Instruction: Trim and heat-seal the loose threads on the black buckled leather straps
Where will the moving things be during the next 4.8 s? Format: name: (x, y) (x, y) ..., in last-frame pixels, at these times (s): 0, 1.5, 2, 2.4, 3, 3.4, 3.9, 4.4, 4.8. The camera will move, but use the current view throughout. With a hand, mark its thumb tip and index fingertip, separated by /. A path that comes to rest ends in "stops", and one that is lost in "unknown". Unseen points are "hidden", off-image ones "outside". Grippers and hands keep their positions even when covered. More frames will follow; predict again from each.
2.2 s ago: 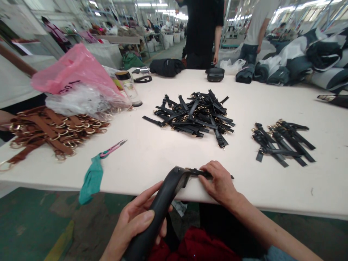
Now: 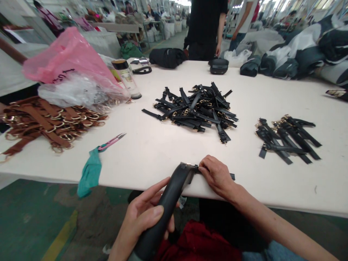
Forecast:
black electric thread trimmer with hose: (166, 203) (172, 189) (168, 195) (166, 186) (164, 187) (164, 185) (166, 184) (168, 180) (166, 184)
left hand: (166, 205)/(171, 179) (174, 186)/(175, 166) (168, 192)/(170, 170) (166, 184)/(171, 166) (164, 183)/(169, 164) (165, 182)/(169, 163) (167, 180)/(172, 163) (168, 176)/(173, 159) (166, 180)/(171, 163)

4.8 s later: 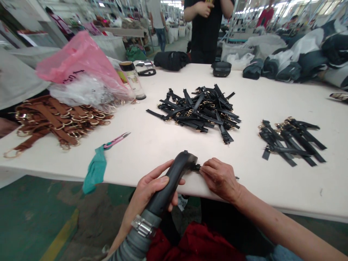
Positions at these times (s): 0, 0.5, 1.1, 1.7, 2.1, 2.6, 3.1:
black electric thread trimmer with hose: (170, 181) (170, 182) (169, 183) (167, 185) (169, 201) (171, 195) (166, 193)
left hand: (171, 177)/(174, 161) (169, 178)/(174, 162) (171, 179)/(174, 164) (167, 182)/(171, 165) (178, 200)/(179, 173) (194, 193)/(190, 168) (189, 186)/(185, 167)
right hand: (203, 171)/(201, 173) (205, 169)/(203, 172) (206, 167)/(207, 170) (206, 164)/(206, 168) (206, 162)/(205, 166) (208, 158)/(206, 162) (212, 170)/(208, 156)

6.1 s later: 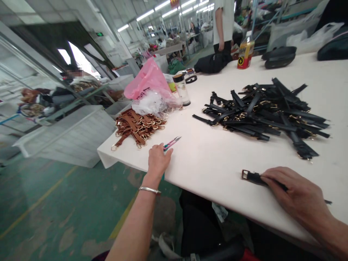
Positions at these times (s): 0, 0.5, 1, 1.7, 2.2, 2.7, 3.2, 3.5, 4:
pink thread snips with teal ribbon: hidden (195, 146) (258, 176) (254, 175) (259, 175) (247, 169) (245, 172) (236, 169) (235, 180)
black leather strap with gold buckle: (266, 181) (268, 179) (271, 179) (272, 178) (272, 180) (284, 183) (272, 188) (264, 187) (261, 185)
right hand: (267, 181)/(264, 177) (268, 174)/(266, 177) (270, 173)/(269, 177) (263, 172)/(262, 176) (266, 171)/(266, 176) (276, 209)/(276, 212) (268, 190)/(263, 181) (260, 190)/(252, 181) (255, 182)/(252, 185)

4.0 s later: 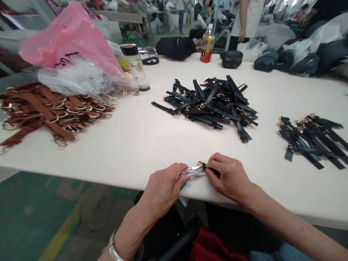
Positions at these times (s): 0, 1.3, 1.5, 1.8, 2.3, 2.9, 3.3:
left hand: (189, 176)/(190, 174) (190, 172)/(196, 175) (190, 171)/(197, 173) (189, 169)/(195, 172) (189, 169)/(195, 174) (191, 171)/(196, 178) (192, 172)/(193, 181)

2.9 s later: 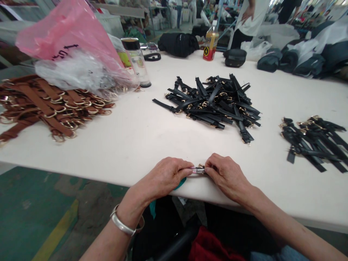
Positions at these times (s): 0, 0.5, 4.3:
pink thread snips with teal ribbon: (195, 170) (195, 172) (111, 137)
black leather strap with gold buckle: (244, 133) (244, 133) (224, 175)
right hand: (208, 167)/(208, 172) (206, 169)/(207, 173) (219, 175)/(215, 173)

